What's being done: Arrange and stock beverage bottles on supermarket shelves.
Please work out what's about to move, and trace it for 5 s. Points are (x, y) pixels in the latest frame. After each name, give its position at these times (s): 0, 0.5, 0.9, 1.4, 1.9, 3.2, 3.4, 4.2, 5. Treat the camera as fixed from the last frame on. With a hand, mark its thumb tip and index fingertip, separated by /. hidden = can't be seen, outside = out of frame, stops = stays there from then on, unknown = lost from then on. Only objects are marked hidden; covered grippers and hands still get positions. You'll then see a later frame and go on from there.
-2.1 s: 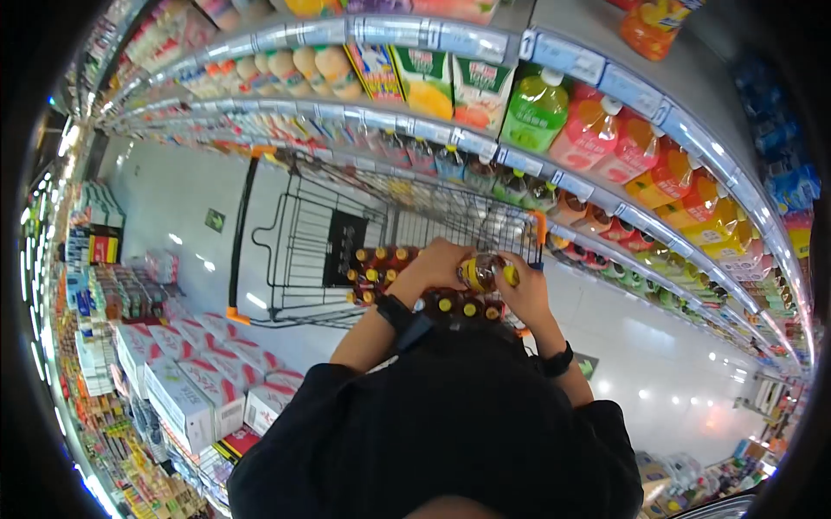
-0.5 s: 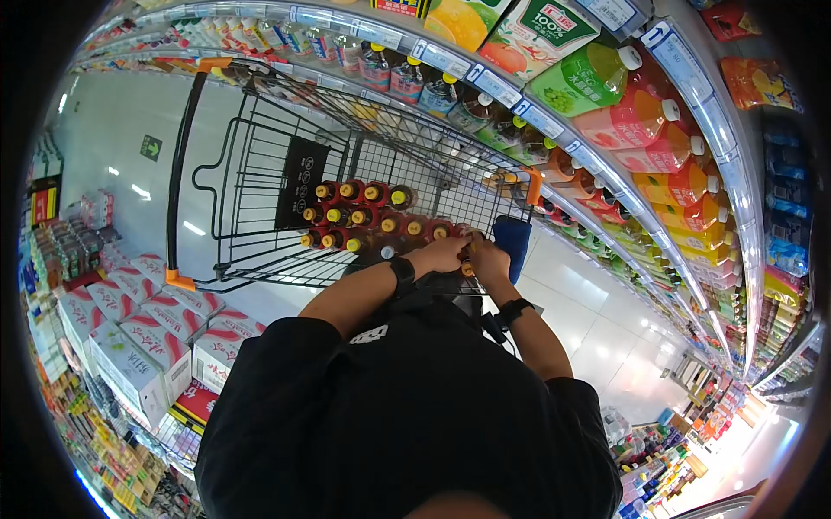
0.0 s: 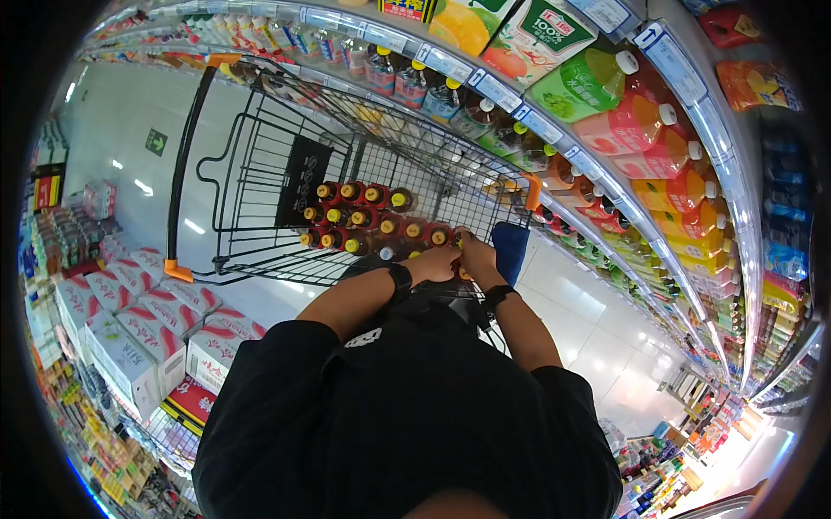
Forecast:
yellow-label iced tea bottle: (757, 87) (757, 87) (757, 87) (757, 87) hidden (728, 398) (677, 354) (449, 222) (403, 209)
left hand: (448, 272)/(461, 252) (451, 274)/(467, 248) (460, 276)/(465, 256) (515, 230)/(518, 209) (768, 108)/(754, 53) (703, 310)/(719, 311) (603, 268)/(628, 256) (459, 245)/(445, 211) (433, 228)/(429, 207)
right hand: (462, 254)/(464, 235) (464, 261)/(470, 237) (469, 275)/(471, 266) (585, 211)/(601, 194) (755, 179)/(776, 173) (728, 360)/(741, 317) (680, 285)/(687, 262) (449, 209)/(452, 189) (428, 221)/(428, 193)

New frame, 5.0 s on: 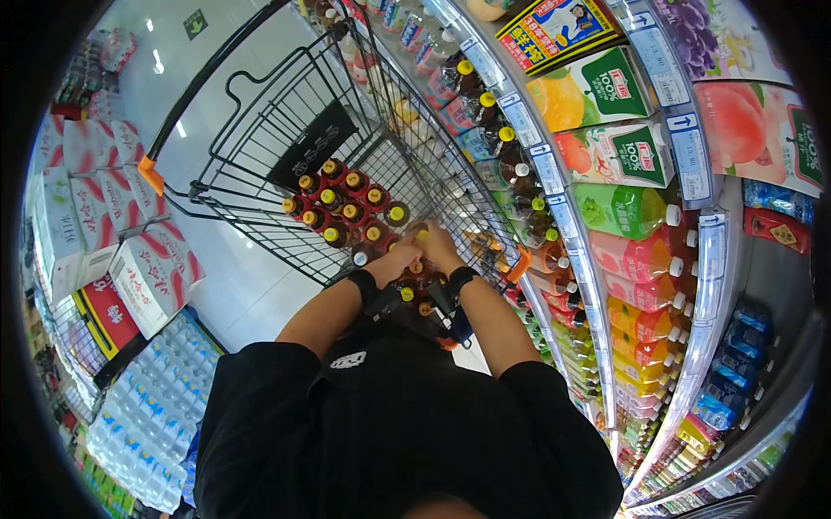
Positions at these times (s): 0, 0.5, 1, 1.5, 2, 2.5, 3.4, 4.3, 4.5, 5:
red-label drink bottle: (776, 230) (776, 230) (776, 230) (776, 230) (778, 224) (762, 182) (729, 387) (542, 368) (537, 360) (487, 276)
left hand: (418, 256)/(422, 233) (430, 245)/(411, 226) (537, 260)/(550, 247) (715, 350)/(731, 348) (750, 299)/(767, 292) (750, 301)/(767, 296) (708, 416)/(746, 430) (531, 382)/(540, 367) (521, 379)/(531, 356) (484, 293)/(487, 267)
right hand: (415, 246)/(427, 220) (433, 265)/(451, 238) (546, 262)/(568, 240) (708, 368)/(726, 367) (790, 271)/(799, 268) (786, 201)/(788, 207) (713, 433)/(743, 422) (565, 372)/(569, 368) (563, 362)/(564, 357) (491, 284)/(502, 272)

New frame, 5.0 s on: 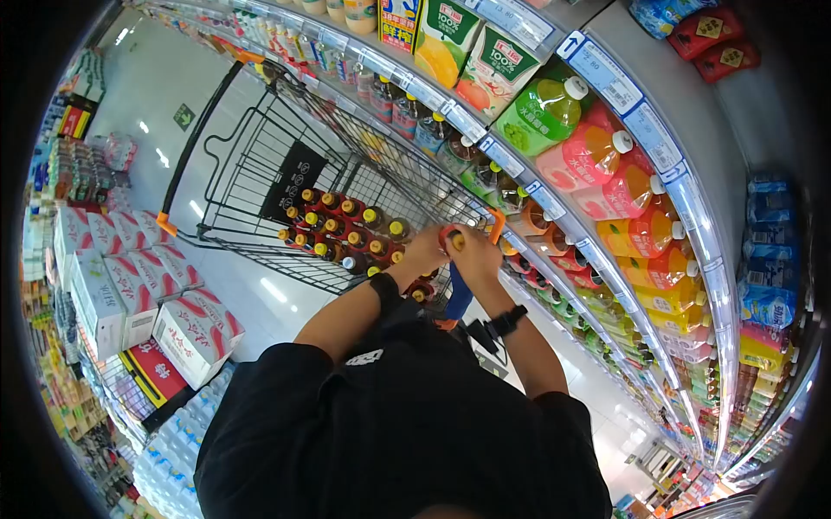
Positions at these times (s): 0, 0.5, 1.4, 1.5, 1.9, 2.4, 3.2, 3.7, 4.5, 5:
red-label drink bottle: (452, 240) (424, 242) (412, 235) (413, 237) (414, 237) hidden hidden hidden hidden hidden
left hand: (453, 257)/(449, 231) (426, 251)/(433, 242) (407, 251)/(417, 236) (407, 254)/(414, 242) (393, 247)/(397, 246) (427, 240)/(429, 231) (750, 230)/(766, 223) (724, 113)/(730, 94) (714, 104)/(718, 74) (714, 104)/(719, 70)
right hand: (449, 241)/(458, 228) (425, 252)/(429, 239) (408, 256)/(414, 238) (407, 257)/(413, 237) (402, 262)/(414, 237) (431, 254)/(436, 248) (646, 321)/(651, 305) (777, 211)/(781, 190) unknown

